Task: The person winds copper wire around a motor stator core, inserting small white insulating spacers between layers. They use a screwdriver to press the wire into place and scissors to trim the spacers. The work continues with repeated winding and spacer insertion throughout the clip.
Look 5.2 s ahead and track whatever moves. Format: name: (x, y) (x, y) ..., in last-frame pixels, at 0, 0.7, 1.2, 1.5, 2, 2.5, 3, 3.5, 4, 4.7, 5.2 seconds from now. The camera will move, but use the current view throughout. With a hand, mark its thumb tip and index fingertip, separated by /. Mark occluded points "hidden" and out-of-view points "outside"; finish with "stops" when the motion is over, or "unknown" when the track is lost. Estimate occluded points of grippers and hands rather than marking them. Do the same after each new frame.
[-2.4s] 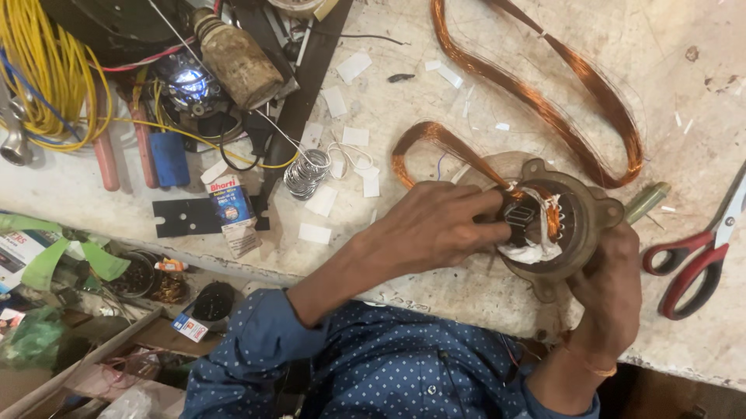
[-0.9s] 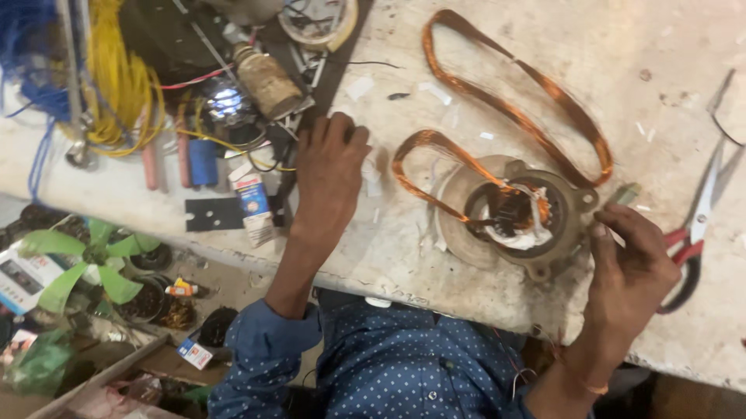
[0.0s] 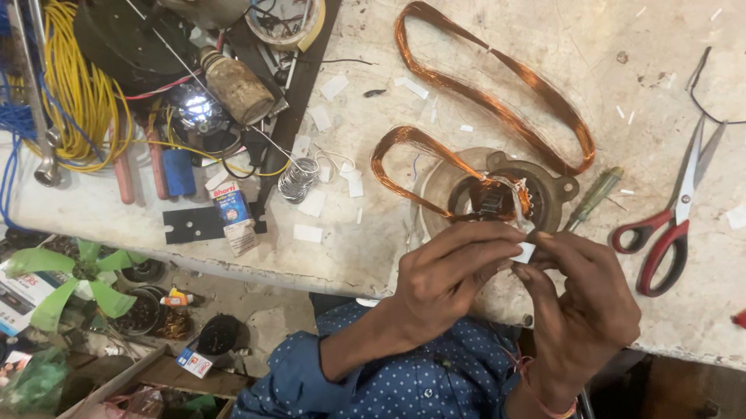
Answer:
round metal motor stator: (513, 200) (513, 200) (515, 209) (517, 206) (517, 202) (516, 202) (514, 204) (515, 201) (512, 200) (502, 210) (473, 207)
small copper wire coil: (420, 165) (420, 165) (420, 165) (420, 165) (420, 165) (420, 165) (420, 165) (416, 164) (410, 162) (398, 178) (386, 174)
left hand: (504, 262)/(519, 244) (510, 257)/(512, 234) (473, 227)/(486, 206) (473, 227)/(479, 214) (477, 218)/(481, 212) (472, 226)/(477, 222) (478, 231)/(476, 223) (457, 234)/(470, 216) (462, 236)/(471, 225) (434, 228)/(466, 218) (416, 227)/(435, 219)
right hand: (517, 260)/(547, 233) (518, 250)/(536, 241) (536, 228)/(566, 199) (531, 227)/(566, 197) (529, 224)/(561, 198) (530, 224)/(559, 203) (529, 224)/(556, 201) (528, 221)/(557, 202) (524, 221)/(555, 198) (518, 238)/(542, 198) (509, 209)/(522, 185)

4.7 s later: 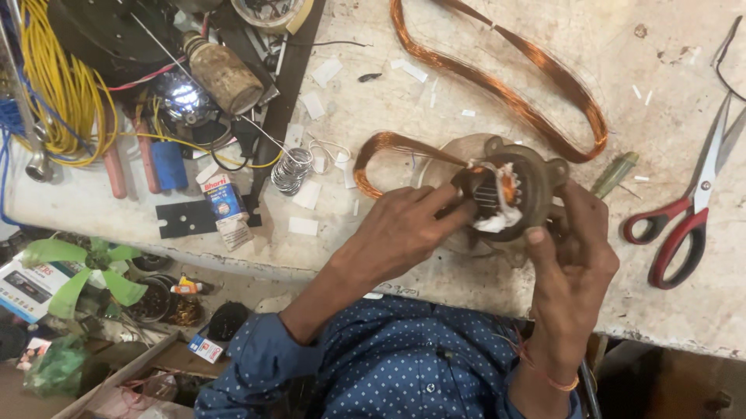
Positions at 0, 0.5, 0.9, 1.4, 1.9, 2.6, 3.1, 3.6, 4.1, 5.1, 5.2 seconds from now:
round metal motor stator: (511, 193) (479, 191) (478, 191) (477, 190) (478, 190) (502, 192) (499, 191) (491, 188) (503, 189) (503, 192) (509, 191)
small copper wire coil: (396, 161) (383, 157) (379, 157) (376, 155) (374, 156) (376, 139) (382, 135) (382, 126) (383, 130) (382, 136) (390, 140)
left hand: (437, 215)/(471, 203) (418, 214)/(437, 205) (410, 212)/(433, 207) (401, 206)/(437, 206) (407, 208)/(436, 209) (442, 181)/(439, 166) (439, 185)/(448, 166) (435, 181)/(449, 159) (442, 186)/(454, 165) (454, 194)/(451, 166) (462, 207)/(452, 163)
right hand: (527, 224)/(555, 180) (519, 193)/(533, 166) (506, 207)/(513, 157) (514, 185)/(504, 156) (517, 186)/(509, 165) (549, 179)/(530, 167) (522, 192)/(526, 169) (515, 180)/(510, 167) (527, 191)/(523, 193) (525, 184)/(531, 170) (558, 192)/(559, 166)

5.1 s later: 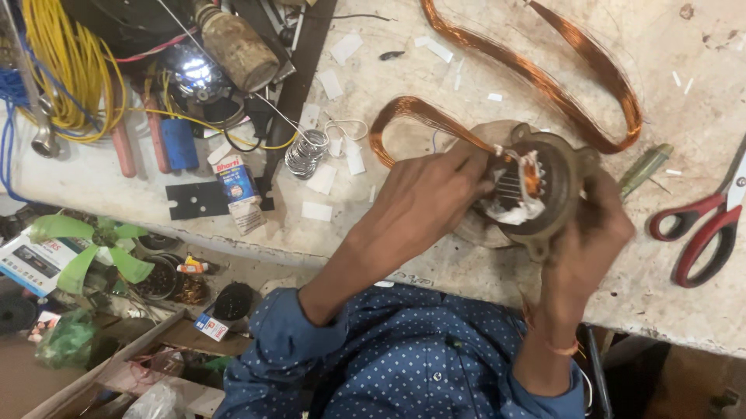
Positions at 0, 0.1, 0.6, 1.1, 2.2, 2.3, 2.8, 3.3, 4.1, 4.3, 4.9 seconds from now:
small copper wire coil: (413, 126) (422, 132) (429, 153) (429, 165) (478, 208) (478, 209) (479, 211) (510, 204) (509, 205) (511, 209) (515, 208)
left hand: (483, 189)/(481, 159) (491, 203)/(482, 156) (450, 208)/(425, 199) (440, 219)/(434, 202) (377, 155)/(442, 144) (381, 162)/(445, 148) (370, 168)/(441, 155) (469, 179)/(485, 151) (525, 177)/(545, 160) (522, 215)/(547, 189) (525, 210)/(562, 179)
right hand: (559, 181)/(564, 166) (600, 193)/(599, 164) (538, 198)/(577, 167) (540, 197)/(573, 165) (466, 243)/(483, 221) (458, 249)/(482, 220) (439, 239)/(504, 211) (530, 227)/(533, 198) (526, 209)/(552, 178) (541, 213)/(547, 189) (565, 208)/(561, 185)

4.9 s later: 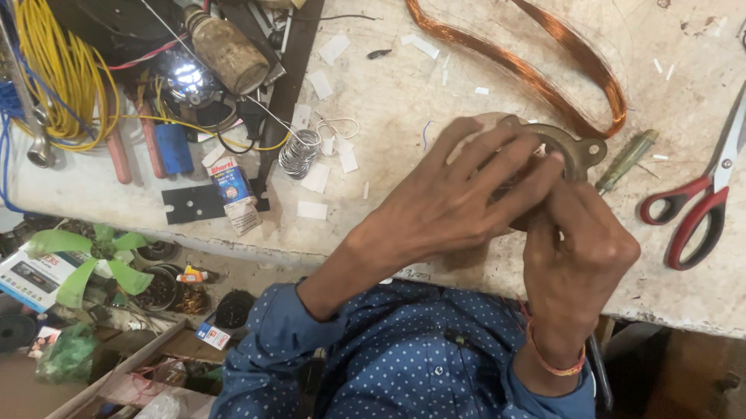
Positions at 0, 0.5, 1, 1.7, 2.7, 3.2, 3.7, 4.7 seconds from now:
small copper wire coil: (506, 192) (509, 191) (506, 176) (499, 183) (513, 185) hidden hidden (508, 174)
left hand: (516, 195)/(549, 161) (495, 214)/(484, 200) (493, 212)/(488, 195) (495, 212)/(517, 171) (506, 180)/(515, 154) (520, 172)/(521, 163) (515, 176)/(520, 164) (498, 172)/(521, 106)
right hand: (554, 190)/(548, 167) (533, 183)/(535, 154) (530, 181)/(530, 164) (529, 184)/(522, 165) (624, 187)/(582, 172) (646, 167)/(558, 165) (635, 172)/(549, 172) (579, 181)/(564, 188)

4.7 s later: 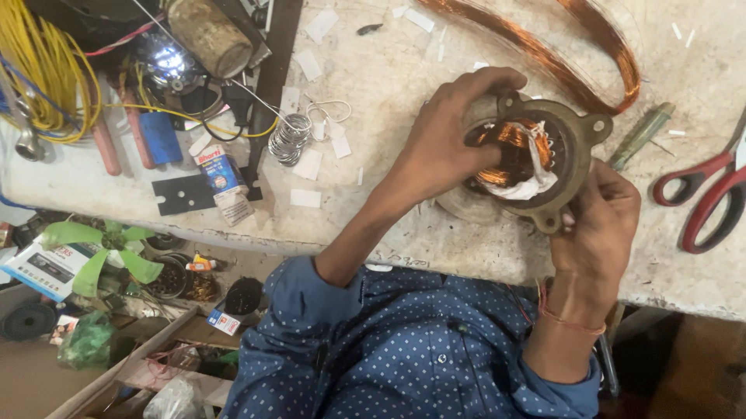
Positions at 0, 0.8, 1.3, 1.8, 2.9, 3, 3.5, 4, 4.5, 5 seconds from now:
round metal motor stator: (541, 158) (505, 154) (506, 154) (543, 157) (557, 151) (552, 150) (550, 148) (567, 142) (535, 147) (530, 150)
small copper wire coil: (507, 157) (484, 138) (480, 140) (519, 162) (536, 143) (531, 143) (527, 138) (544, 134) (511, 141) (504, 144)
left hand: (496, 155)/(520, 82) (465, 142)/(507, 90) (468, 121)/(509, 92) (513, 142)/(548, 104) (484, 164)/(487, 145) (479, 159)/(483, 142) (476, 151)/(479, 139) (487, 149)/(480, 141) (489, 149)/(475, 154) (471, 146)/(484, 130)
right hand: (583, 162)/(568, 170) (538, 162)/(548, 157) (536, 177)/(536, 168) (552, 171)/(562, 155) (553, 166)/(584, 139) (542, 166)/(578, 128) (546, 165)/(599, 141) (582, 165)/(638, 145) (533, 159)/(555, 133) (525, 156)/(551, 127)

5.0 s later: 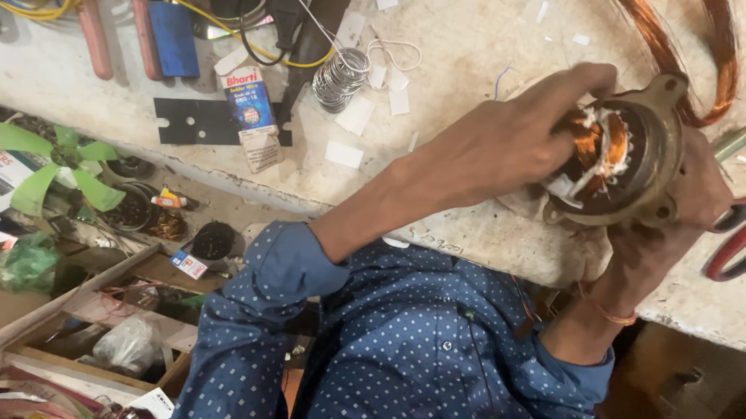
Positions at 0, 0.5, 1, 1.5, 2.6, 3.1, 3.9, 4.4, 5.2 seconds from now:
round metal motor stator: (618, 152) (641, 147) (644, 148) (644, 149) (628, 158) (632, 159) (640, 159) (638, 158) (652, 159)
small copper wire coil: (587, 140) (621, 139) (613, 136) (613, 144) (605, 152) (603, 151) (618, 151) (611, 149) (634, 145)
left hand: (549, 135)/(571, 119) (586, 142)/(615, 113) (584, 137)/(635, 68) (572, 144)/(581, 135) (565, 140)/(583, 139) (558, 146)/(564, 142) (588, 155)/(601, 132) (577, 151)/(586, 143) (613, 149)/(590, 160)
right hand: (607, 157)/(647, 131) (616, 172)/(659, 142) (621, 173)/(675, 144) (623, 160)/(677, 125) (606, 162)/(651, 133) (623, 159)/(656, 123) (619, 170)/(655, 135) (621, 161)/(659, 128) (605, 168)/(663, 133)

